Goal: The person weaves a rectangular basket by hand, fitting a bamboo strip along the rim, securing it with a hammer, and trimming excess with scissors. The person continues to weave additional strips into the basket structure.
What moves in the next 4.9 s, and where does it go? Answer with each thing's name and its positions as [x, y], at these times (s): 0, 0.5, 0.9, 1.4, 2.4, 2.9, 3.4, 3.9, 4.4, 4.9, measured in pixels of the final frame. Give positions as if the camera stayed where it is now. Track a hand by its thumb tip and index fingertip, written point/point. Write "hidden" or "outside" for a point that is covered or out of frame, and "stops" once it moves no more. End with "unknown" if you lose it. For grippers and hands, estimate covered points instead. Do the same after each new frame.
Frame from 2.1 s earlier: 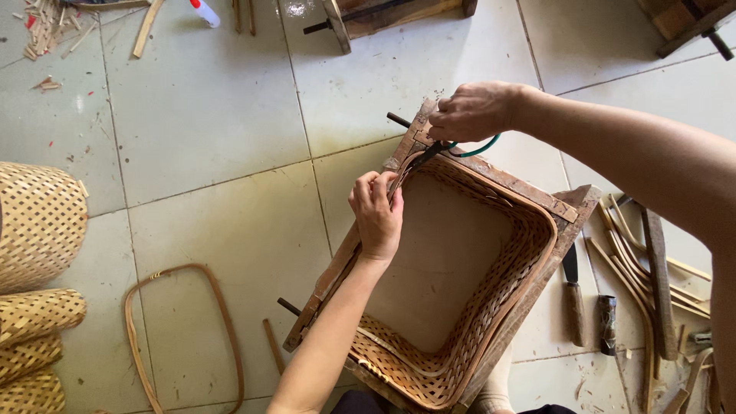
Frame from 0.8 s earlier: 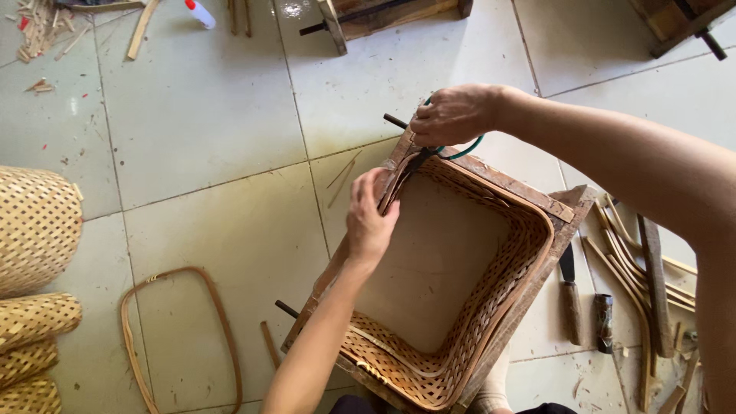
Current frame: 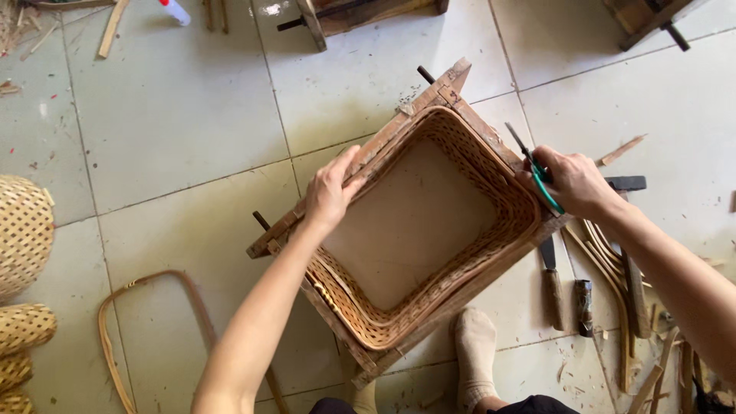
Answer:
green-handled scissors: [536, 173] [540, 179] [524, 230] [482, 152] [469, 141] [470, 147] [617, 210] [520, 368] [521, 375] [521, 375]
woven rectangular basket in wooden frame: [414, 223] [412, 214] [385, 239] [389, 232] [389, 232] [388, 233] [394, 233] [395, 238] [394, 232] [399, 231]
left hand: [365, 180]/[359, 145] [364, 168]/[363, 134] [401, 176]/[380, 154] [406, 169]/[398, 135] [398, 165]/[404, 131] [399, 166]/[402, 133] [401, 169]/[388, 129] [300, 155]/[300, 137] [297, 204]/[291, 156] [305, 194]/[292, 177]
right hand: [524, 172]/[533, 168] [532, 180]/[546, 175] [515, 234]/[528, 224] [481, 167]/[493, 129] [480, 133]/[480, 119] [479, 130]/[481, 125] [598, 210]/[599, 218] [503, 375]/[521, 348] [505, 360]/[507, 354] [466, 306]/[442, 310]

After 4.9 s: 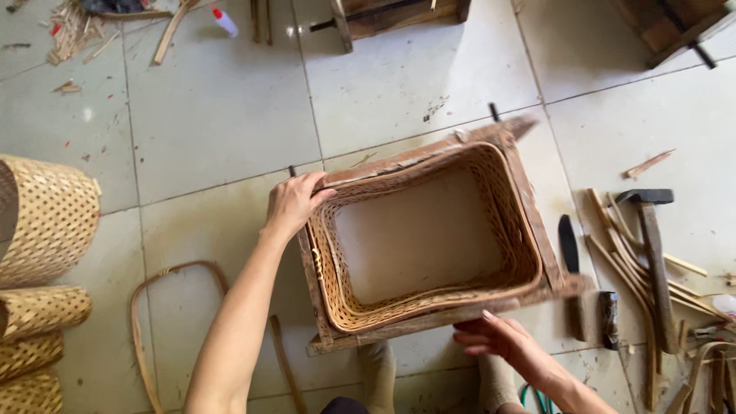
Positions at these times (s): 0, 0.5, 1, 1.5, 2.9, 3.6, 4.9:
woven rectangular basket in wooden frame: [423, 236] [422, 191] [438, 201] [435, 204] [436, 241] [431, 233] [435, 242]
left hand: [336, 193]/[324, 177] [323, 217]/[306, 219] [326, 218]/[360, 200] [344, 232]/[357, 227] [334, 236]/[311, 211] [336, 253]/[326, 229] [341, 256]/[325, 238]
right hand: [487, 313]/[462, 317] [491, 229]/[498, 188] [463, 273]/[421, 250] [495, 309]/[467, 300] [351, 277]/[335, 237] [633, 254]/[625, 242] outside

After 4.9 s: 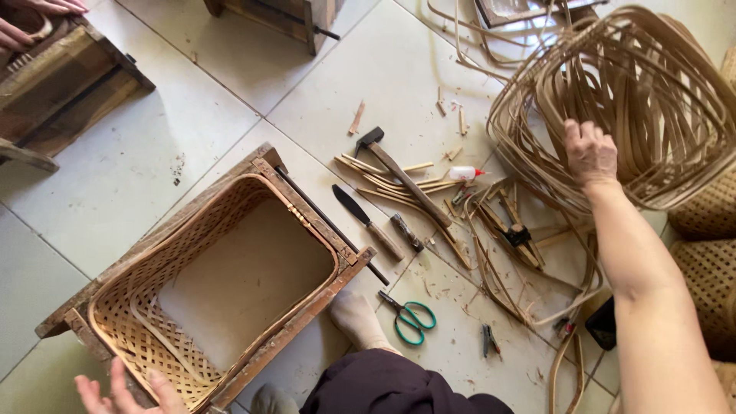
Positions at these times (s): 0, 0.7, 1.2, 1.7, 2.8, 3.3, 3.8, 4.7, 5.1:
thin bamboo strip bent into a loop: [587, 29] [537, 194] [180, 195] [158, 221] [157, 221] [149, 229] [121, 224] [137, 230] [140, 228]
left hand: [150, 374]/[117, 374] [183, 376]/[147, 368] [195, 413]/[180, 396] outside/[191, 410] outside/[203, 406] outside/[198, 413] outside/[195, 413] stops
right hand: [577, 133]/[572, 125] [464, 175]/[451, 164] [284, 354]/[237, 365] [258, 368]/[225, 382] [239, 357]/[225, 361] [261, 186]/[273, 176] [248, 173]/[252, 176] [278, 221]/[270, 203] [339, 301]/[302, 280]

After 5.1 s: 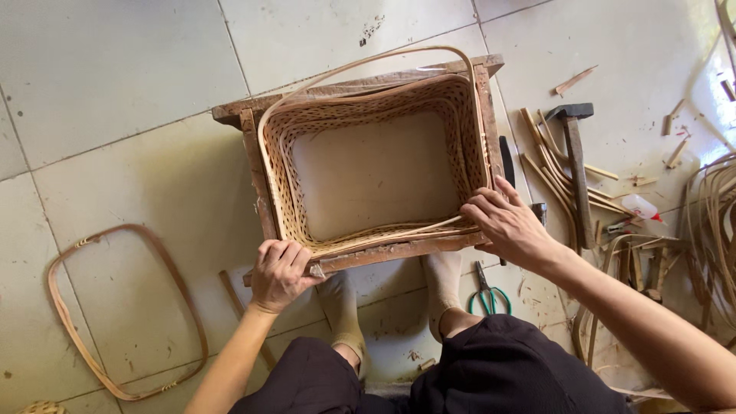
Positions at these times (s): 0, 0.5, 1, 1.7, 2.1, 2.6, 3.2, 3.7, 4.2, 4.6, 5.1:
thin bamboo strip bent into a loop: [362, 60] [372, 69] [365, 75] [363, 81] [347, 63] [350, 58] [363, 76] [359, 80] [359, 83] [358, 88] [363, 100]
left hand: [331, 274]/[305, 251] [336, 275]/[310, 256] [344, 281]/[316, 266] [345, 285]/[318, 266] [346, 283]/[319, 268] [348, 287]/[318, 270] [346, 288]/[317, 269] [347, 287]/[317, 271] [345, 291]/[316, 275] [345, 293]/[317, 276] [350, 283]/[323, 260]
right hand: [478, 245]/[462, 205] [481, 242]/[473, 217] [392, 243]/[383, 236] [471, 92]/[490, 81] [463, 70]/[460, 83] [465, 91]/[463, 99] [473, 128]/[481, 119] [480, 241]/[468, 215] [407, 245]/[399, 242] [397, 242]/[393, 239] [355, 106]/[353, 101]

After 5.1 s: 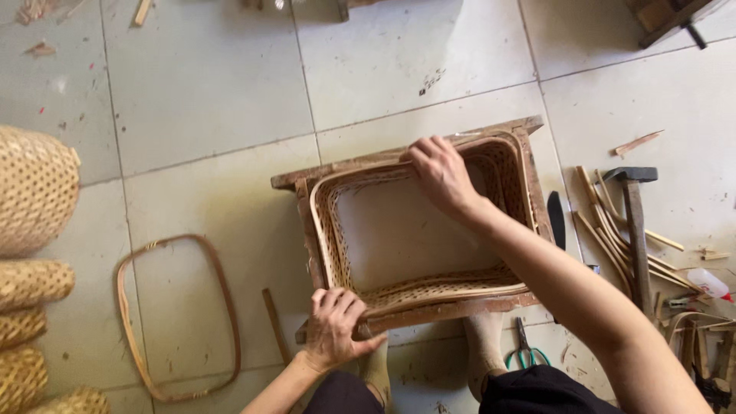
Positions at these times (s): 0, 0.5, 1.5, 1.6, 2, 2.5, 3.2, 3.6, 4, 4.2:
thin bamboo strip bent into a loop: [414, 158] [413, 157] [413, 162] [414, 162] [419, 158] [414, 193] [413, 201] [409, 200] [408, 199] [417, 199]
left hand: [387, 334]/[363, 306] [400, 171]/[409, 138] [411, 163]/[416, 157] [412, 163]/[419, 157] [423, 155]/[425, 156] [427, 198]/[428, 193] [429, 204]/[427, 202] [428, 200]/[421, 204] [419, 193]/[423, 184] [405, 202]/[412, 190]
right hand: [406, 162]/[404, 156] [418, 165]/[410, 147] [539, 225]/[542, 206] [538, 227]/[544, 208] [535, 215]/[537, 204] [529, 213]/[530, 204] [527, 203]/[531, 198] [512, 176]/[535, 168] [492, 166]/[499, 143] [423, 212]/[418, 177]

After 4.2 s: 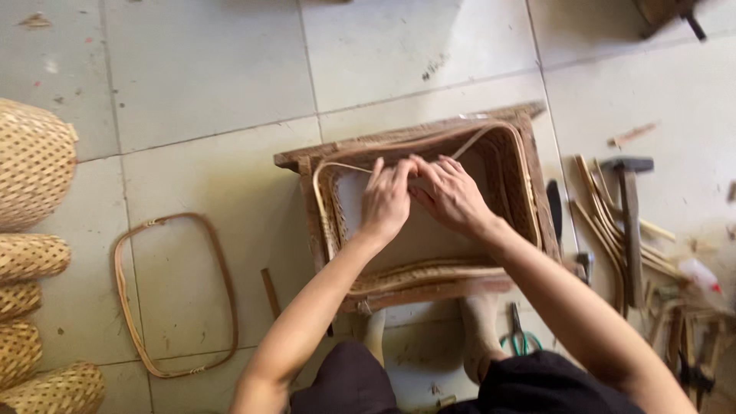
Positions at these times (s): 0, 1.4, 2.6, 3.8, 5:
thin bamboo strip bent into a loop: [414, 176] [405, 179] [400, 171] [401, 166] [405, 168]
left hand: [402, 180]/[409, 167] [422, 183]/[423, 183] [371, 163]/[378, 158] [435, 171]/[410, 114] [439, 164]/[412, 129]
right hand: [420, 189]/[416, 154] [316, 207]/[317, 192] [403, 178]/[404, 165] [414, 236]/[407, 221] [396, 274]/[404, 264]

